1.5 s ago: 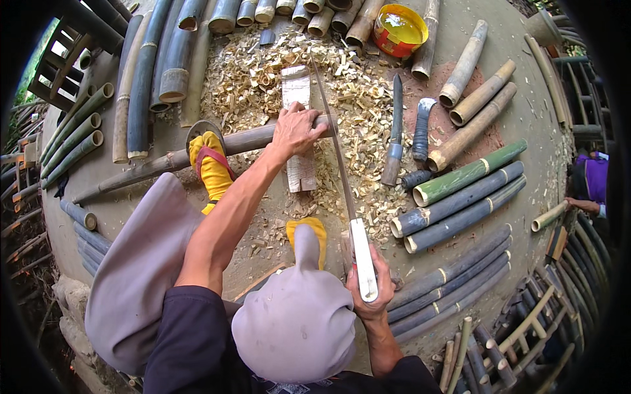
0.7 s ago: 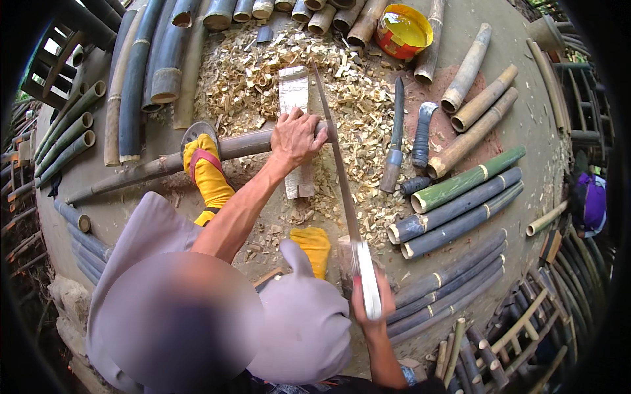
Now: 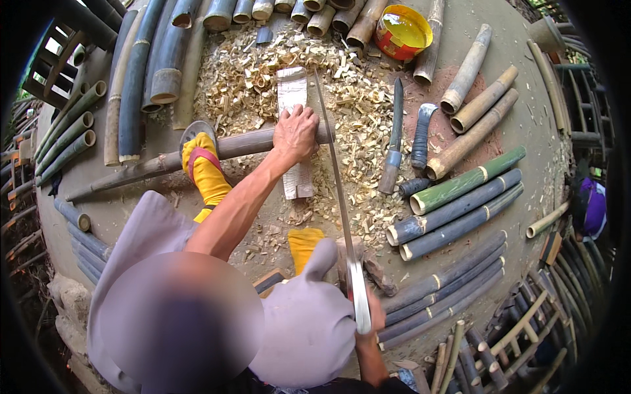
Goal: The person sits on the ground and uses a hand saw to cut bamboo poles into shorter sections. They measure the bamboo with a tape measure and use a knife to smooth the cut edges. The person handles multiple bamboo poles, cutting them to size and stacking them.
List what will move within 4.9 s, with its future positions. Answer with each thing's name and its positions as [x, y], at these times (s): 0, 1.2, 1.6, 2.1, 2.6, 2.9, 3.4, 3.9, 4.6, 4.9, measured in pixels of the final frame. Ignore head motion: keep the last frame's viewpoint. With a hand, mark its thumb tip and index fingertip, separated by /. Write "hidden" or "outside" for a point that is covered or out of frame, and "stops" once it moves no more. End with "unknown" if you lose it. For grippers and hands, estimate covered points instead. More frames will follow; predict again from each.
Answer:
hand saw with white handle: [343, 212] [338, 154] [338, 179] [336, 143] [338, 135] [343, 214] [342, 209] [341, 207] [333, 150] [341, 189]
long brown bamboo pole: [209, 153] [211, 149] [210, 150] [212, 149] [214, 146] [216, 147] [214, 146] [215, 145] [214, 145] [219, 144]
right hand: [352, 302]/[366, 287] [340, 224]/[354, 201] [342, 246]/[354, 229] [341, 218]/[355, 196] [337, 206]/[351, 186] [349, 301]/[360, 289] [348, 295]/[359, 281] [344, 296]/[354, 281] [334, 228]/[347, 207] [343, 267]/[355, 249]

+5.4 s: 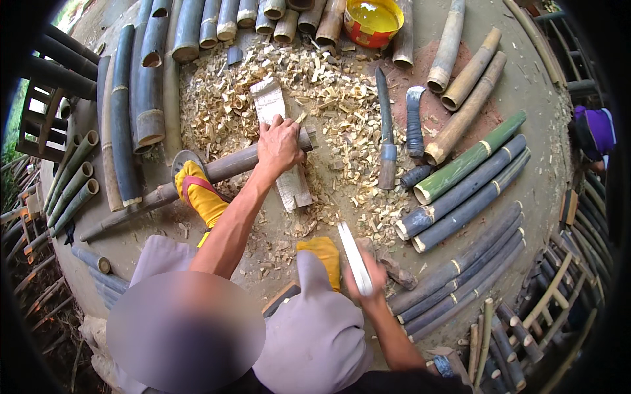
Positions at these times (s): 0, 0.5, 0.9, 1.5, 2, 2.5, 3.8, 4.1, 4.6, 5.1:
hand saw with white handle: [328, 189] [324, 184] [308, 144] [308, 144] [311, 146] [332, 207] [321, 186] [319, 172] [337, 223] [316, 142]
short brown wooden log: [366, 252] [366, 252] [357, 264] [465, 264] [466, 244] stops
left hand: [295, 153]/[293, 134] [292, 150]/[290, 132] [287, 145]/[284, 129] [292, 147]/[290, 128] [295, 147]/[290, 128] [294, 145]/[290, 129] [286, 141]/[282, 124] [291, 144]/[287, 125] [291, 136]/[287, 120] [293, 138]/[288, 120]
right hand: [351, 263]/[357, 246] [345, 254]/[351, 237] [352, 279]/[376, 252] [459, 263]/[487, 254] [317, 209]/[323, 177] [348, 270]/[349, 251] [338, 247]/[339, 227] [337, 229]/[338, 208] [351, 294]/[353, 278] [326, 191]/[327, 171]

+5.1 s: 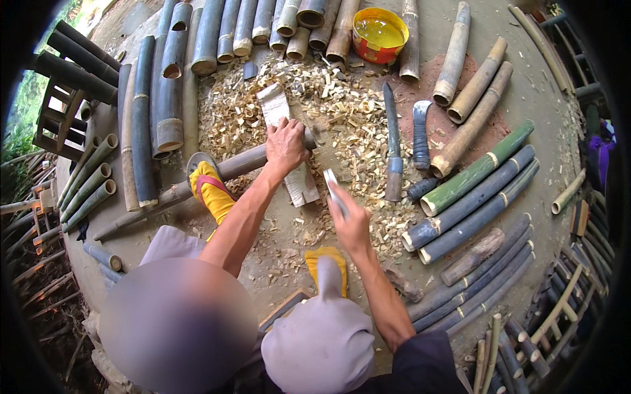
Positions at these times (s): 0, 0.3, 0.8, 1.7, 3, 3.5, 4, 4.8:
hand saw with white handle: [319, 153] [341, 192] [500, 209] [445, 191] stops
long brown bamboo pole: [217, 172] [215, 175] [218, 172] [215, 185] [207, 225] [210, 226] [217, 225] [217, 225]
dark bamboo section with two holes: [172, 83] [172, 83] [172, 83] [172, 83] [172, 83] [172, 83] [166, 85] [237, 127]
small bamboo ring offcut: hidden hidden hidden [339, 135] hidden hidden [244, 179] hidden
left hand: [303, 151]/[298, 134] [302, 155]/[296, 136] [246, 161]/[245, 121] [227, 192]/[224, 168] [224, 218]/[211, 195] [228, 225]/[218, 204] [181, 141]/[155, 137] [262, 231]/[265, 222]
right hand: [332, 201]/[333, 183] [363, 260]/[369, 242] [477, 243]/[491, 233] [325, 149]/[329, 124] [334, 239]/[315, 219] [163, 103]/[145, 56] [243, 186]/[232, 171] [279, 187]/[288, 140]

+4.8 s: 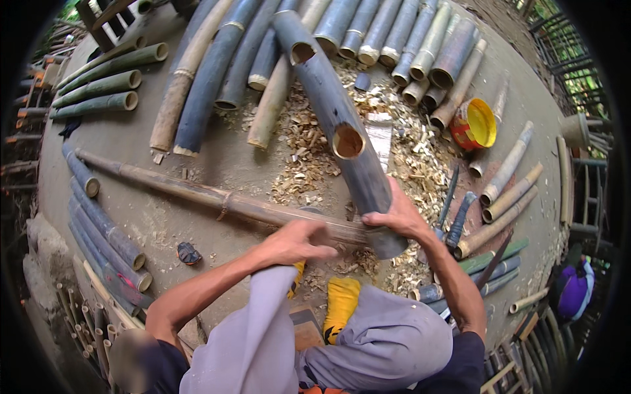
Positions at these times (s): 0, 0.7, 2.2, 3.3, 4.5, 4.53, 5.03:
dark bamboo section with two holes: [340, 133] [331, 165] [364, 180] [347, 176] [341, 176] [341, 176] [325, 189]
black and orange tape measure: [188, 253] [191, 255] [221, 199] [241, 180] [251, 202] [251, 214] [232, 256]
left hand: [333, 254]/[327, 242] [202, 266]/[193, 246] [239, 205]/[225, 208] [257, 172]/[242, 157] [261, 202]/[255, 192] [260, 209]/[255, 199] [240, 248]/[237, 243]
right hand: [365, 219]/[379, 175] [421, 224]/[423, 183] [383, 210]/[381, 203] [414, 186]/[416, 181] [419, 191]/[422, 158] [418, 194]/[422, 157] [418, 249]/[419, 206]

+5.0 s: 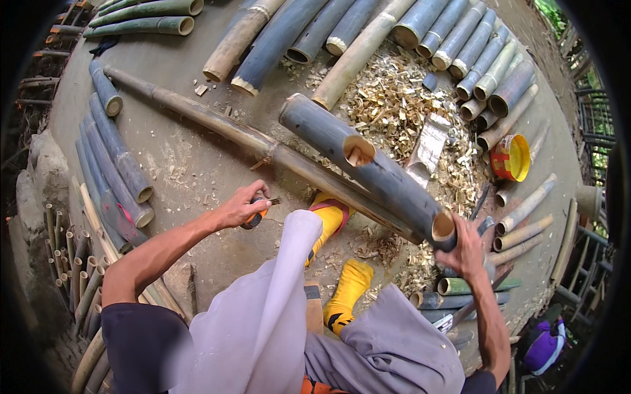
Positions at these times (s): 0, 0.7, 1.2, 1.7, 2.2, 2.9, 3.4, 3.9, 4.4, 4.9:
long brown bamboo pole: [266, 149] [266, 149] [293, 156] [312, 129] [298, 135] [298, 135] [298, 135] [301, 143] [304, 143] [307, 145]
dark bamboo section with two holes: [375, 169] [394, 93] [369, 42] stops
black and orange tape measure: [254, 211] [248, 204] [238, 206] [238, 206] [241, 199] [374, 223] [333, 152] [339, 158] [346, 156] [348, 160]
curved knife with wrapped handle: hidden hidden hidden hidden hidden hidden hidden [478, 237] [485, 225] [434, 190]
whitish notched wooden block: [423, 163] [423, 163] [423, 163] [420, 177] [413, 187] stops
left hand: [269, 205]/[265, 199] [258, 206]/[257, 190] [294, 173]/[303, 154] [331, 152]/[347, 135] [247, 207]/[249, 180] [371, 242]/[380, 217] [350, 160]/[334, 142] [354, 161]/[336, 142] [356, 163]/[338, 143] [358, 165]/[340, 147]
right hand: [440, 253]/[453, 213] [420, 97]/[433, 90] [422, 250]/[428, 241] [374, 216]/[404, 212] [396, 256]/[409, 246] [384, 233]/[388, 222] [453, 218]/[449, 221] [467, 235]/[481, 232] [477, 214]/[476, 212] [410, 189]/[421, 189]

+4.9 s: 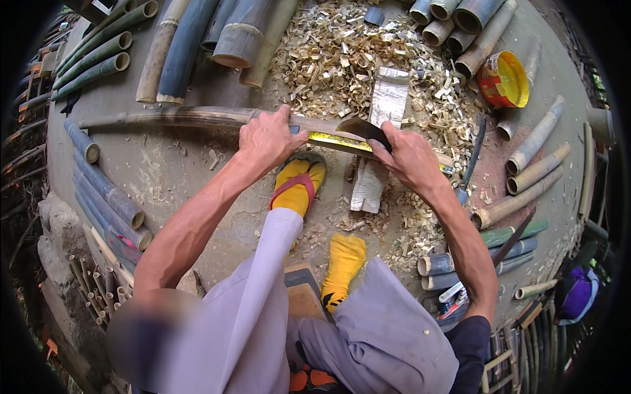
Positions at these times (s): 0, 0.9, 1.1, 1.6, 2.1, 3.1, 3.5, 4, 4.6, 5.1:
hand saw with white handle: [498, 258] [498, 258] [498, 258] [498, 258] [498, 258] [490, 276] [482, 280] [447, 240] [488, 238] [481, 242]
long brown bamboo pole: [271, 124] [265, 123] [273, 121] [273, 121] [277, 124] [304, 119] [273, 111] [289, 119] [291, 118] [332, 119]
black and orange tape measure: [293, 131] [288, 131] [290, 170] [217, 177] [215, 181] [215, 181] [215, 181] hidden hidden hidden
curved knife with wrapped handle: [380, 140] [430, 83] [513, 171] [497, 191] [490, 178] [496, 204] stops
left hand: [305, 133]/[284, 119] [302, 130]/[282, 120] [302, 169]/[287, 160] [225, 176]/[216, 172] [248, 137]/[263, 104] [319, 166]/[346, 134] [393, 152]/[402, 135] [428, 153]/[403, 143] [343, 131]/[355, 104] [395, 156]/[402, 128]
right hand: [373, 143]/[389, 140] [425, 94]/[430, 94] [520, 155]/[516, 152] [488, 177]/[505, 169] [476, 175]/[490, 168] [442, 302]/[462, 292] [433, 325]/[450, 313] [397, 303]/[420, 291] [431, 297]/[456, 282] [424, 306]/[448, 292]

